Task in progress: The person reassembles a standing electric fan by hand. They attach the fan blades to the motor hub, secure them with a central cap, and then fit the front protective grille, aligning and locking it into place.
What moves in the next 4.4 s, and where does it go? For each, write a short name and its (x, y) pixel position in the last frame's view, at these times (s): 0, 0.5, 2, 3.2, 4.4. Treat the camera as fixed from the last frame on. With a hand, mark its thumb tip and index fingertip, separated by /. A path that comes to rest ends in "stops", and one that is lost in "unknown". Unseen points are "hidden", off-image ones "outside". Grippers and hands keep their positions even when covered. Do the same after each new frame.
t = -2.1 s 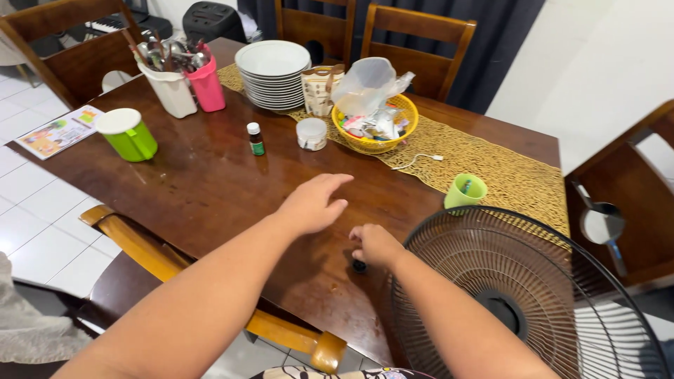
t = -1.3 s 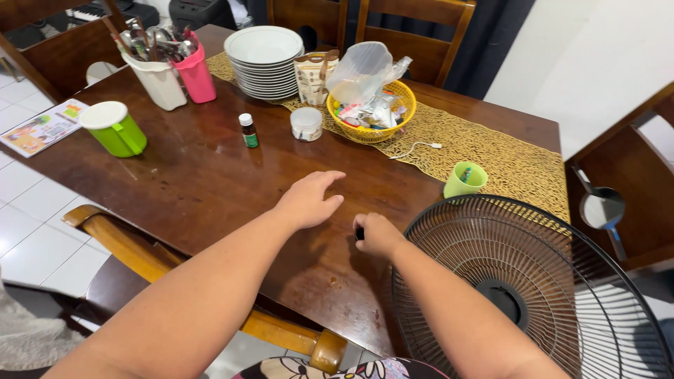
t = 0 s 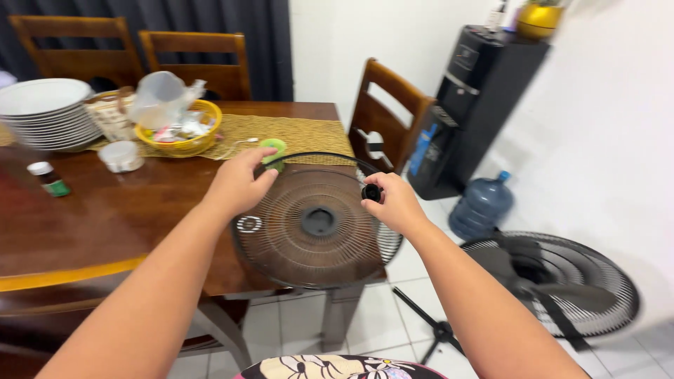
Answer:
small black blade cap: (371, 193) (518, 256) (574, 313) (520, 301) (513, 289)
left hand: (273, 174)/(273, 151) (438, 239)/(439, 217) (493, 248)/(500, 235) (491, 296)/(499, 293) (490, 279)/(496, 279)
right hand: (364, 204)/(367, 182) (508, 266)/(514, 242) (564, 311)/(575, 304) (513, 302)/(522, 295) (508, 290)/(518, 289)

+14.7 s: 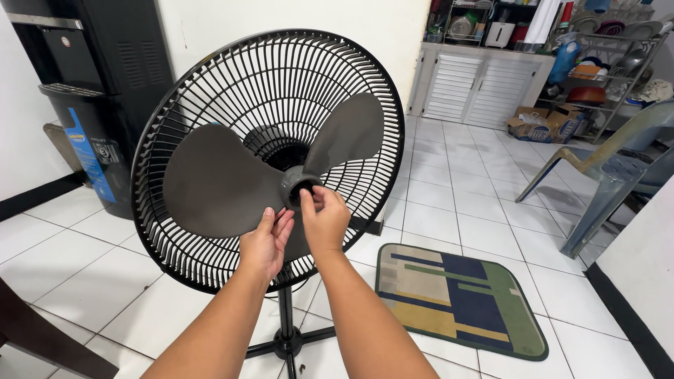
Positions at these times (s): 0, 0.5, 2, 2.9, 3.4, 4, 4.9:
right hand: (304, 193)/(314, 188) (298, 193)/(312, 187) (300, 196)/(311, 186) (297, 191)/(311, 189) (297, 198)/(309, 185) (293, 198)/(301, 183) (296, 194)/(309, 187)

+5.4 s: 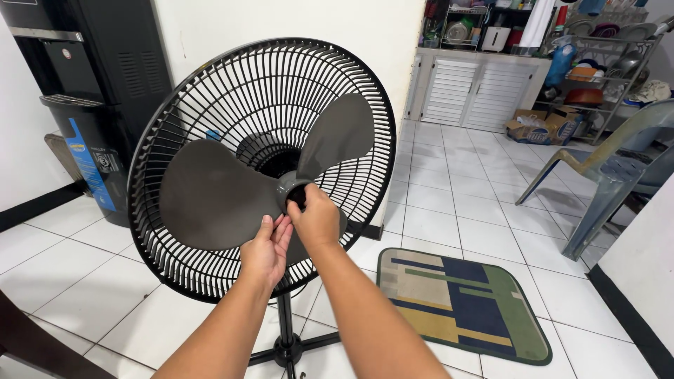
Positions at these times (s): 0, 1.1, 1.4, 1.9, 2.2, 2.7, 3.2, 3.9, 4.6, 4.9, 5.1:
left hand: (265, 217)/(276, 217) (267, 217)/(279, 216) (267, 217)/(280, 216) (261, 214)/(276, 215) (259, 214)/(277, 212) (261, 216)/(278, 214) (224, 216)/(221, 208) (211, 210)/(217, 201) (222, 218)/(227, 209) (218, 215)/(224, 209) (216, 217)/(221, 209)
right hand: (291, 202)/(304, 194) (291, 199)/(303, 196) (294, 203)/(303, 193) (293, 195)/(305, 193) (290, 196)/(302, 195) (292, 201)/(303, 194) (313, 216)/(323, 202) (295, 202)/(310, 201) (293, 204)/(301, 194) (296, 209)/(303, 195) (299, 217)/(303, 193)

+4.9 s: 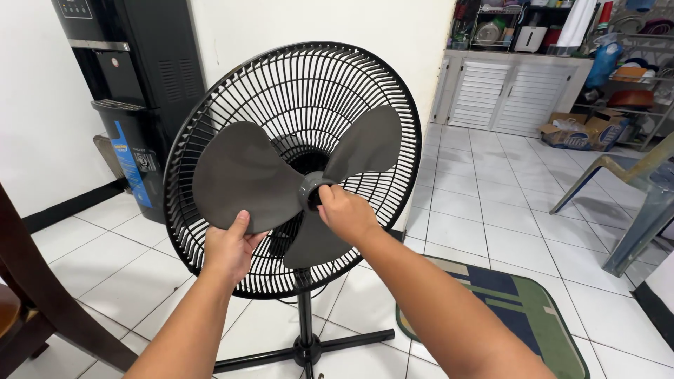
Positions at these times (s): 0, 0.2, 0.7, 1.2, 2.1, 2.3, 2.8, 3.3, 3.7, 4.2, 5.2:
dark gray three-blade fan propeller: (309, 186) (308, 186) (322, 180) stops
left hand: (245, 210)/(251, 204) (243, 212)/(247, 204) (301, 236)/(312, 237) (301, 186)/(302, 176) outside outside unknown
right hand: (319, 208)/(326, 194) (322, 215)/(327, 191) (337, 203)/(341, 194) (352, 186)/(356, 179) (341, 18)/(347, 26) outside unknown

